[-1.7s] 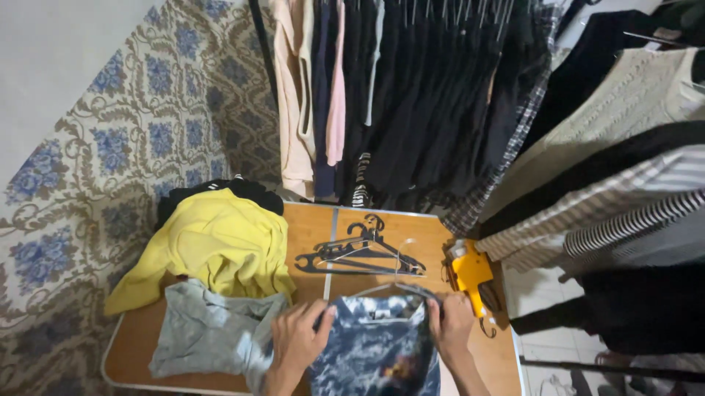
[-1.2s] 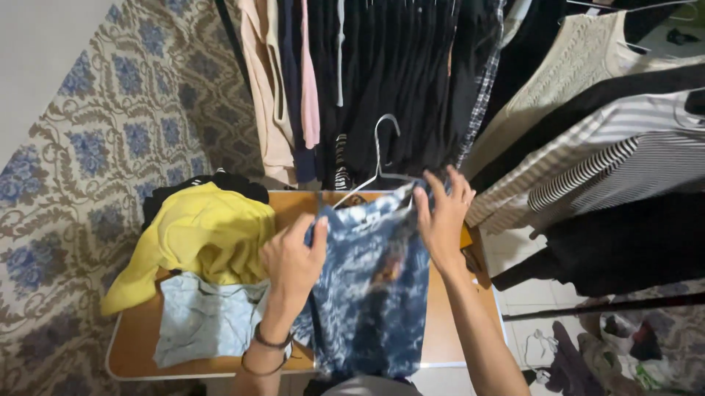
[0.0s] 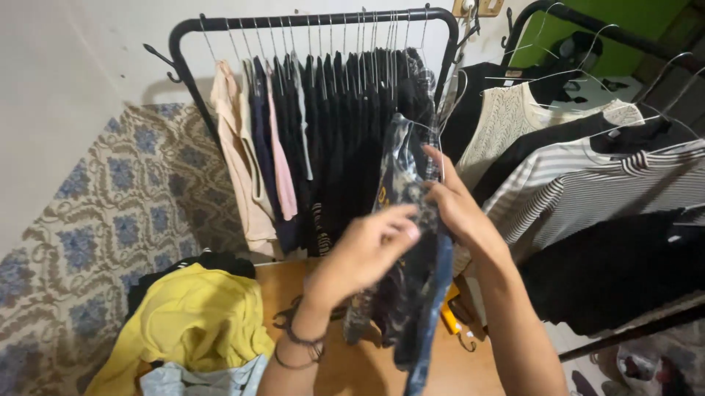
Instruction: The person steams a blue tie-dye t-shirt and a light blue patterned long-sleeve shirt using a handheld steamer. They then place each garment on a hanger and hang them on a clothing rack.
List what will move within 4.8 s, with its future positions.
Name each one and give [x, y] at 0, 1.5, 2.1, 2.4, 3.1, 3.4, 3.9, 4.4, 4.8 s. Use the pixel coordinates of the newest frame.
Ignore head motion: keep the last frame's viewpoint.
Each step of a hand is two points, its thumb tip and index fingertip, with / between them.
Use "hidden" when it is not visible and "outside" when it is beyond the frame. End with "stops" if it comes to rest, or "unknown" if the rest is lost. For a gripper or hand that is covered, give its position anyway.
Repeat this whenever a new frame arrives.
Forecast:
blue tie-dye t-shirt on wire hanger: [410, 253] [434, 212] [441, 204] [401, 198] [344, 145] [339, 129] [344, 132] [366, 162] [366, 162]
bunch of black tops on hangers: [347, 143] [342, 159] [325, 177] [318, 167] [324, 150] [323, 145] [313, 138] [311, 141] [312, 144]
left hand: [416, 232]/[416, 211] [370, 129]/[363, 130] [333, 140]/[322, 137] [344, 136]/[341, 140] [352, 139]/[353, 147] [353, 138]/[354, 144] [354, 142]/[345, 125] [351, 133]/[344, 120] [356, 133]/[351, 122]
right hand: [433, 195]/[426, 149] [491, 193]/[477, 164] [495, 194]/[490, 160] [423, 172]/[412, 148] [379, 106]/[374, 87] [379, 82]/[375, 66] [365, 92]/[363, 76] [361, 97]/[372, 88] [368, 104]/[372, 98]

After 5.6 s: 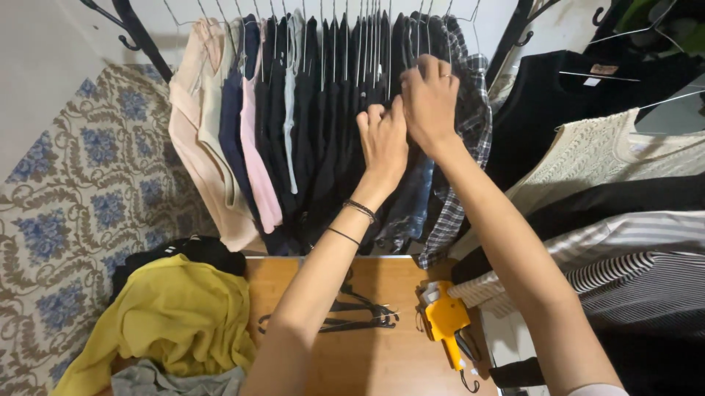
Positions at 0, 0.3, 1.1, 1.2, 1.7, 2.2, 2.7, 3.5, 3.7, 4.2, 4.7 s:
bunch of black tops on hangers: [344, 130] [349, 127] [359, 129] [359, 129] [364, 131] [361, 129] [359, 127] stops
left hand: [398, 127]/[400, 96] [394, 132]/[401, 98] [390, 144]/[393, 111] [403, 136]/[392, 108] [397, 134]/[399, 106] [396, 127]/[391, 114] [398, 136]/[391, 120] [395, 129]/[389, 123] stops
right hand: [406, 85]/[411, 69] [403, 79]/[410, 85] [422, 94]/[428, 94] [417, 95]/[427, 98] [403, 98]/[414, 90] [416, 110]/[428, 113] [401, 93]/[424, 105] [426, 96]/[438, 89] [425, 95]/[443, 79] [460, 86]/[459, 71] [472, 83]/[481, 73]

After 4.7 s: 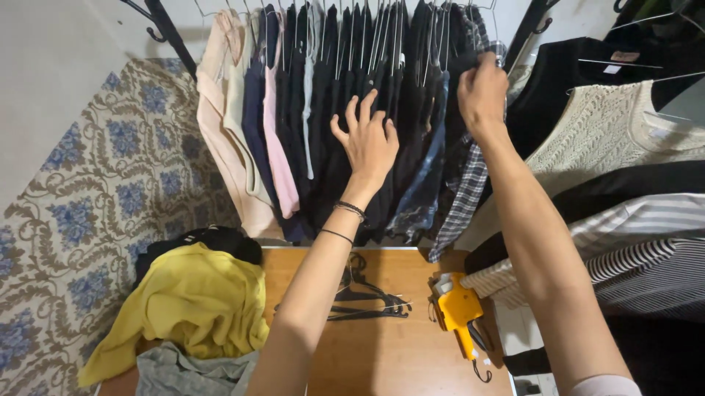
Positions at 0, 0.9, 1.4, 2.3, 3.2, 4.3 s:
bunch of black tops on hangers: [355, 121] [357, 120] [353, 127] [385, 181] stops
left hand: [388, 123]/[383, 118] [393, 123]/[388, 118] [392, 128]/[384, 118] [417, 207]/[406, 175] [424, 276]/[428, 270] [352, 366]/[354, 360]
right hand: [471, 69]/[479, 59] [426, 83]/[443, 75] [458, 82]/[463, 84] [416, 198]/[430, 199] [430, 288]/[450, 286] [434, 263]/[430, 256]

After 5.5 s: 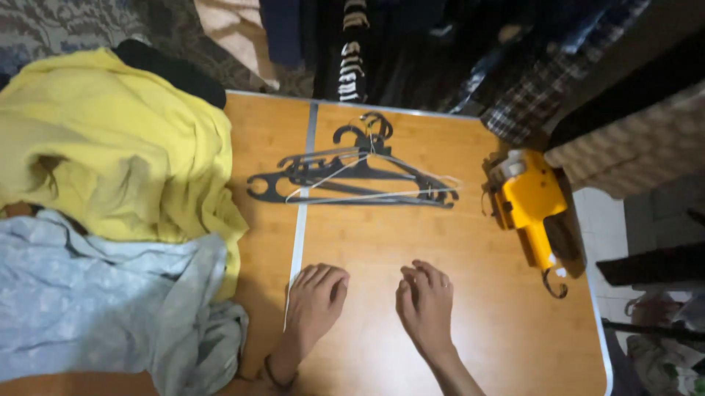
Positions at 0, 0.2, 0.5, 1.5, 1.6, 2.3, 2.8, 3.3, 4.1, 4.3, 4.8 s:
light blue patterned long-sleeve shirt: [116, 303] [116, 303] [116, 303] [116, 303] [116, 303] [116, 303] [128, 311] [103, 265] [337, 345] [342, 346] [349, 315]
left hand: [344, 278]/[343, 279] [340, 274]/[339, 273] [344, 280]/[344, 280] [348, 284]/[349, 281] [348, 283]/[348, 283] [289, 266]/[276, 246] [165, 258]/[149, 248] outside [328, 229]/[367, 235] [351, 239]/[379, 245] [216, 204]/[244, 189]
right hand: [404, 283]/[405, 271] [399, 276]/[401, 264] [403, 280]/[405, 271] [404, 280]/[406, 272] [404, 280]/[405, 272] [402, 285]/[404, 278] [401, 289]/[402, 281] [404, 287]/[406, 279] [405, 292]/[431, 259] [415, 312]/[433, 267] [524, 286]/[517, 289]

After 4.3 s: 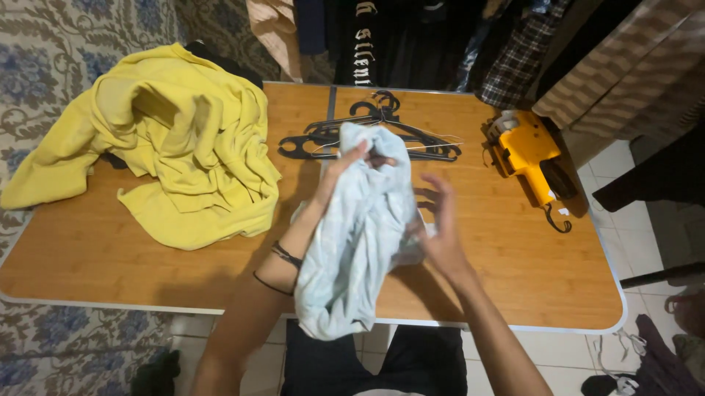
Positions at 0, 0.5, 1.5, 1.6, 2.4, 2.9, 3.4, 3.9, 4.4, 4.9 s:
light blue patterned long-sleeve shirt: [358, 231] [362, 205] [373, 236] [373, 235] [383, 234] [372, 246] [359, 246] [331, 252] [332, 272] [299, 239]
left hand: [361, 143]/[386, 153] [246, 119]/[269, 117] [273, 187]/[241, 163] [281, 194]/[249, 168] [331, 202]/[327, 196] [333, 178]/[334, 171] [318, 272]/[323, 203] [284, 230]/[287, 215] [216, 215]/[225, 197] [173, 201]/[198, 187]
right hand: [423, 217]/[436, 174] [520, 182]/[515, 189] [477, 229]/[495, 217] [474, 234]/[496, 210] [455, 218]/[473, 236] [392, 314]/[387, 306] [365, 258]/[345, 257] [387, 215]/[379, 213] [305, 237]/[262, 192] [401, 134]/[379, 133]

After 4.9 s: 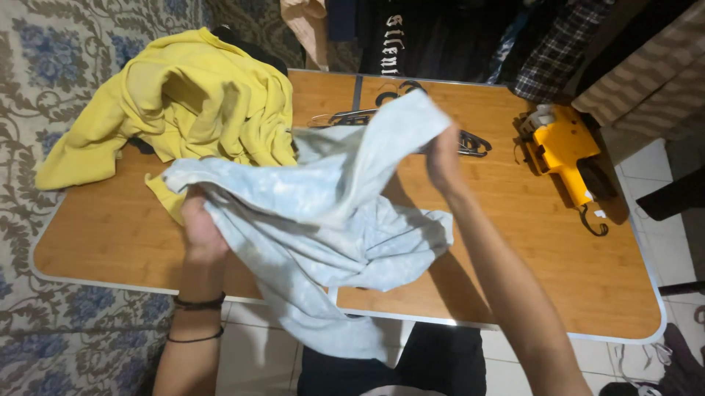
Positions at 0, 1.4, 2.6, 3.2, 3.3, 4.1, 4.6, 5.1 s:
light blue patterned long-sleeve shirt: [325, 220] [377, 256] [418, 254] [421, 257] [420, 258] [406, 250] [415, 229] [446, 223]
left hand: [199, 176]/[224, 163] [301, 181]/[298, 164] [351, 167]/[337, 158] [320, 244]/[306, 247] [314, 241]/[307, 243] [240, 174]/[242, 184] [241, 165]/[241, 149] [293, 144]/[288, 126]
right hand: [435, 113]/[411, 112] [459, 262]/[447, 216] [552, 221]/[564, 211] [576, 247]/[575, 243] [588, 240]/[588, 237] [700, 211]/[671, 208] unknown

